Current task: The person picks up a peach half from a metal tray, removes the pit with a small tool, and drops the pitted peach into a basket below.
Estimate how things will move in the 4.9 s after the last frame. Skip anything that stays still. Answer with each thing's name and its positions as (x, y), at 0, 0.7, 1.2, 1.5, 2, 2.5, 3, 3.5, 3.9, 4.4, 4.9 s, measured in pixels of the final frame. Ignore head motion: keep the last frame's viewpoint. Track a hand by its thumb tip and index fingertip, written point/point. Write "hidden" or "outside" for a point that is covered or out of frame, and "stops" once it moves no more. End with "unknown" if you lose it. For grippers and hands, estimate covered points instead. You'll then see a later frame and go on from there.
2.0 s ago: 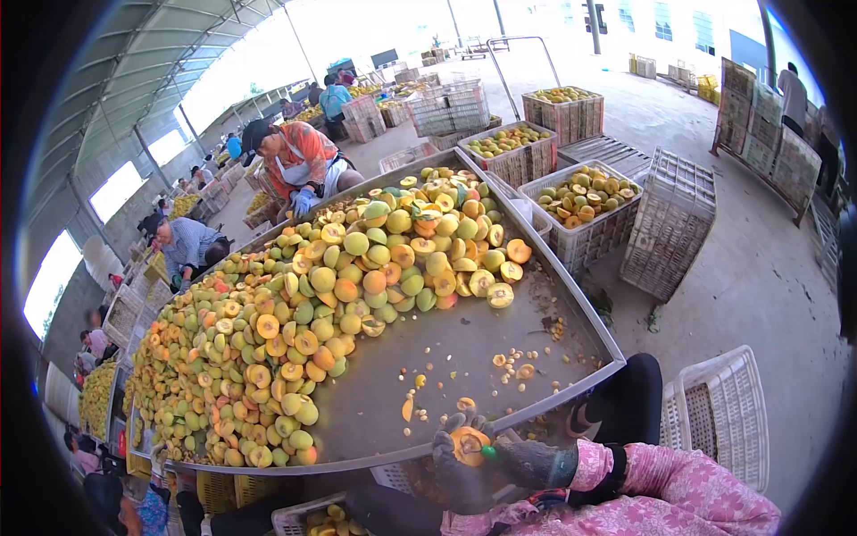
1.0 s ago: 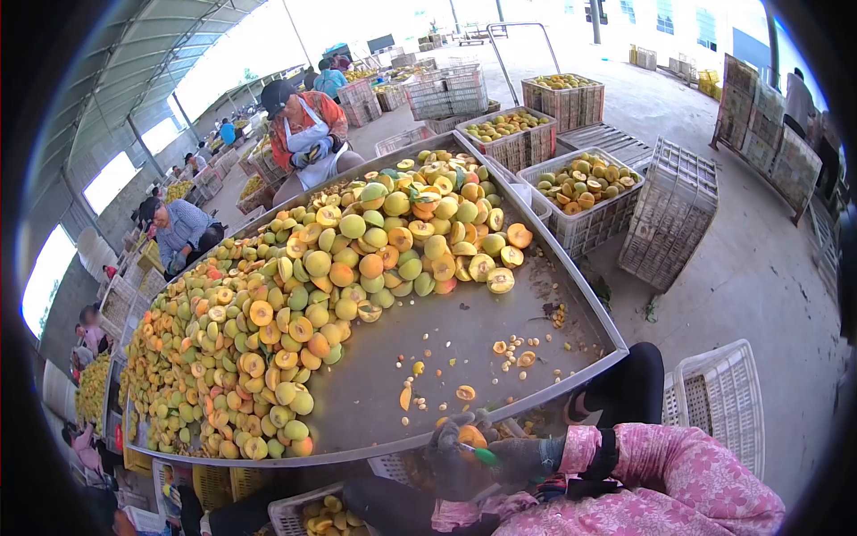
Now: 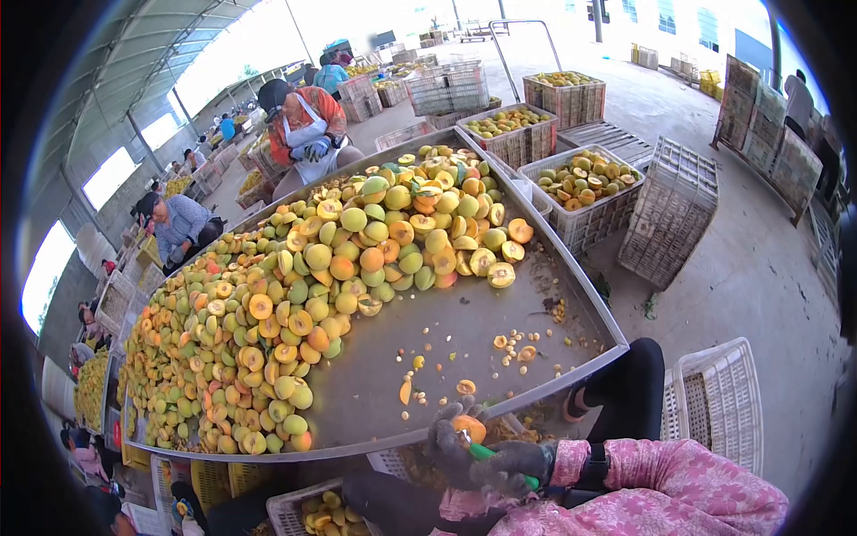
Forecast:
green-handled pitting tool: (482, 452) (493, 439) (476, 455) (475, 457) (493, 471) (476, 451) (530, 439) (539, 419) (517, 397) (486, 420) (481, 430)
orange peach half: (467, 430) (446, 441) (454, 446) (455, 449) (455, 452) hidden hidden hidden hidden hidden hidden
yellow peach half: (501, 275) (501, 275) (501, 275) (501, 275) (501, 275) (501, 275) (501, 275) (500, 294) (467, 375) (465, 411) (465, 426)
left hand: (443, 423)/(454, 405) (453, 432)/(441, 415) (449, 432)/(449, 415) (446, 430)/(449, 417) (433, 437)/(443, 416) (345, 478)/(327, 466) (460, 311)/(453, 303) (506, 286)/(502, 282) (441, 357)/(462, 346) (436, 401)/(456, 383) (468, 418)/(461, 401)
right hand: (481, 463)/(478, 475) (499, 444)/(479, 437) (476, 458)/(469, 459) (477, 466)/(470, 454) (499, 487)/(491, 476) (492, 458)/(482, 451) (543, 448)/(529, 436) (539, 438)/(525, 406) (526, 411)/(511, 396) (495, 430)/(488, 415) (487, 430)/(476, 427)

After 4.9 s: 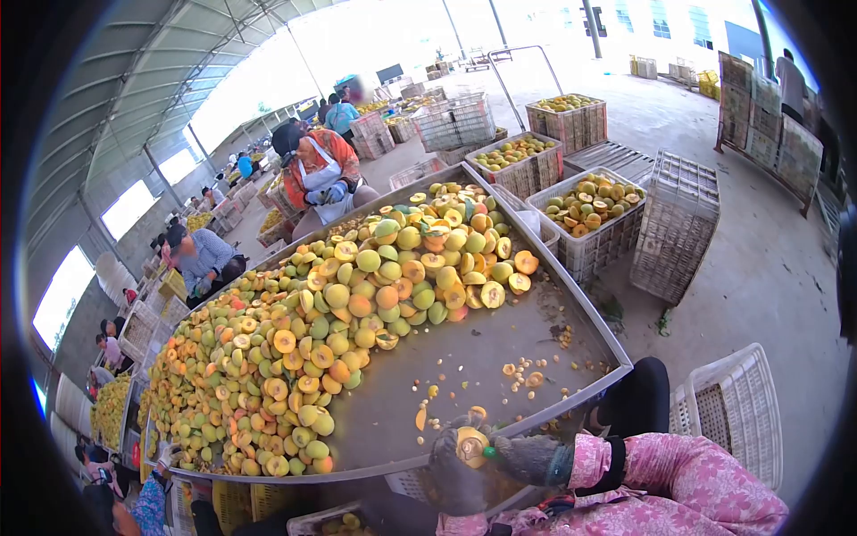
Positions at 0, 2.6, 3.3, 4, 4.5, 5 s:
green-handled pitting tool: (489, 452) hidden (529, 433) (495, 454) (489, 458) (485, 465)

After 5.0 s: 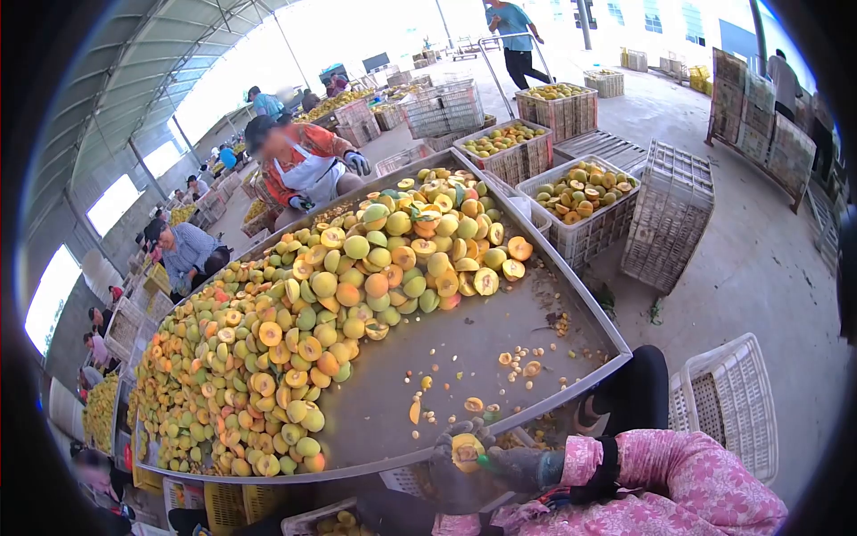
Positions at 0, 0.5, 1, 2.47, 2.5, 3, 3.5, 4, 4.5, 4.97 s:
green-handled pitting tool: (483, 458) (482, 463) (484, 468) (501, 470) (500, 468) (481, 481) (478, 494) (504, 477) hidden hidden
yellow peach half: (466, 452) (462, 454) (470, 455) (437, 470) (438, 470) (451, 480) (456, 481) outside hidden hidden
left hand: (480, 439)/(469, 426) (475, 440)/(469, 430) (456, 447)/(466, 437) (409, 470)/(426, 445) (409, 470)/(426, 445) (430, 466)/(448, 451) (425, 468)/(455, 455) (306, 529)/(319, 513) (326, 372)/(315, 370) (317, 342)/(300, 349)
right hand: (510, 479)/(500, 463) (488, 488)/(488, 482) (491, 484)/(485, 488) (503, 475)/(506, 466) (501, 477)/(507, 467) (483, 490)/(474, 478) (490, 499)/(487, 489) (512, 489)/(501, 485) (520, 466)/(526, 464) (529, 446)/(537, 449)

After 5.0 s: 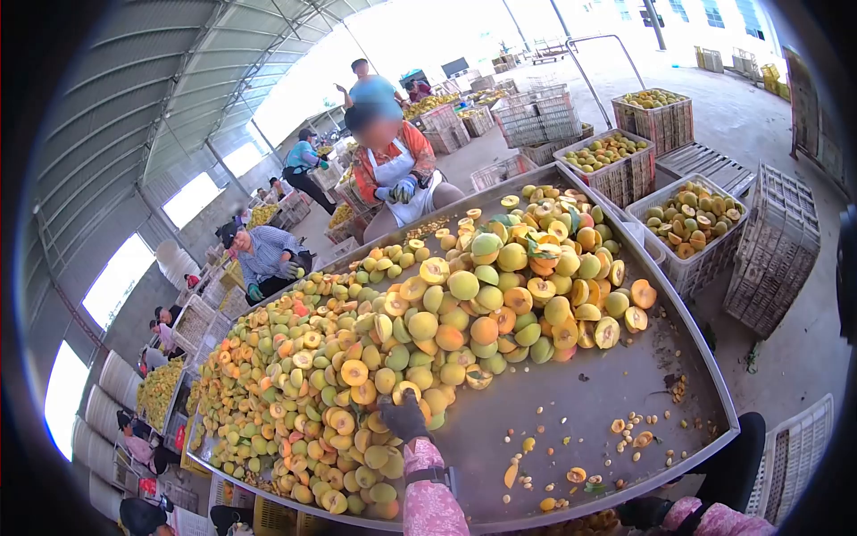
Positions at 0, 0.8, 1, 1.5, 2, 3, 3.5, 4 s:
green-handled pitting tool: hidden (635, 528) outside outside (580, 535) outside outside outside
yellow peach half: (406, 394) (543, 525) outside outside outside (563, 535) stops
left hand: (408, 387)/(388, 392) (519, 517)/(543, 491) (540, 530)/(564, 506) outside/(574, 517) (556, 529)/(579, 517) (572, 529)/(558, 518) (556, 526)/(570, 520) (548, 525)/(562, 519)
right hand: (620, 521)/(626, 522) outside/(624, 521) outside/(601, 534) outside/(593, 534) outside/(571, 525) outside outside outside

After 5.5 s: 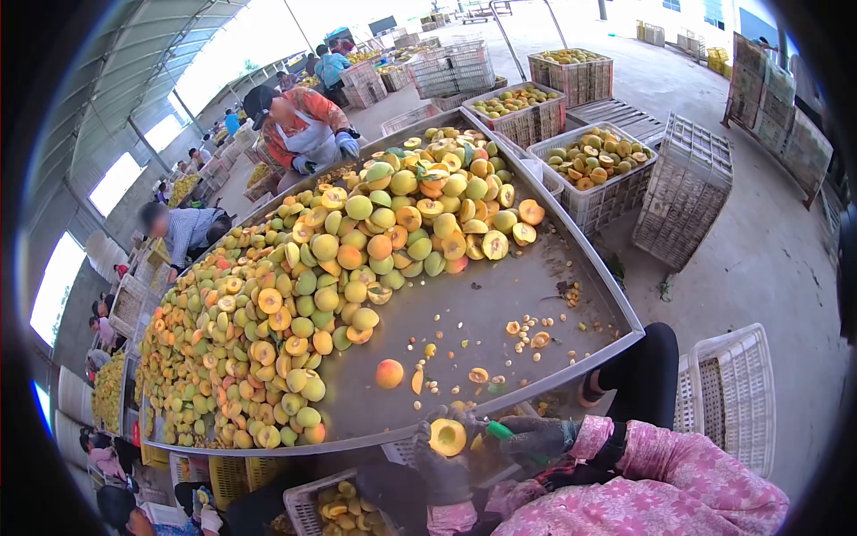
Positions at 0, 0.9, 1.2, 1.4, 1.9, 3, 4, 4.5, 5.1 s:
green-handled pitting tool: (499, 430) (487, 460) (493, 470) (507, 459) (514, 452) (500, 401) (504, 413) (497, 439) (493, 441)
yellow peach half: (447, 437) (470, 448) (474, 443) (443, 446) hidden hidden hidden hidden hidden
red-blushed orange peach half: (390, 373) (390, 373) (390, 373) (390, 373) (390, 373) (466, 417) (474, 437) (471, 432) (472, 429)
left hand: (424, 426)/(439, 410) (476, 437)/(475, 422) (450, 429)/(472, 409) (413, 441)/(436, 420) (360, 418)/(353, 407) (475, 416)/(456, 399) (467, 430)/(471, 413) (439, 424)/(465, 405) (446, 425)/(469, 406)
right hand: (503, 454)/(490, 442) (494, 467)/(484, 455) (494, 478)/(494, 475) (515, 467)/(517, 465) (526, 464)/(521, 452) (490, 425)/(492, 396) (498, 430)/(495, 407) (502, 456)/(500, 439) (491, 457)/(489, 448)

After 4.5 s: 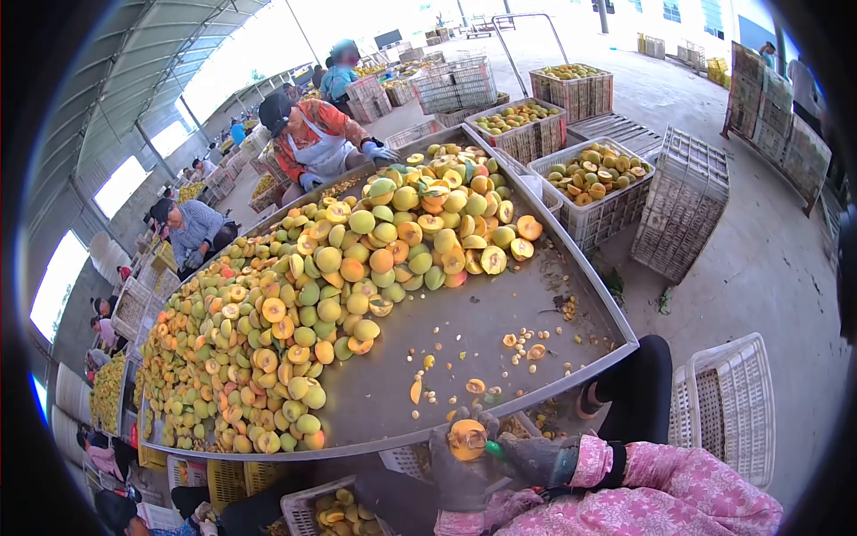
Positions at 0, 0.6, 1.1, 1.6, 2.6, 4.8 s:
green-handled pitting tool: (493, 448) (489, 450) (484, 446) (501, 431) (491, 461) (495, 447)
red-blushed orange peach half: (466, 440) (468, 436) (466, 430) (457, 446) (469, 449) (435, 461)
left hand: (435, 431)/(461, 414) (442, 431)/(464, 414) (445, 431)/(446, 411) (436, 442)/(449, 424) (467, 450)/(462, 442) (407, 452)/(431, 435)
right hand: (497, 464)/(496, 448) (486, 466)/(485, 457) (484, 455)/(480, 467) (496, 448)/(491, 443) (492, 478)/(488, 457) (498, 457)/(491, 453)

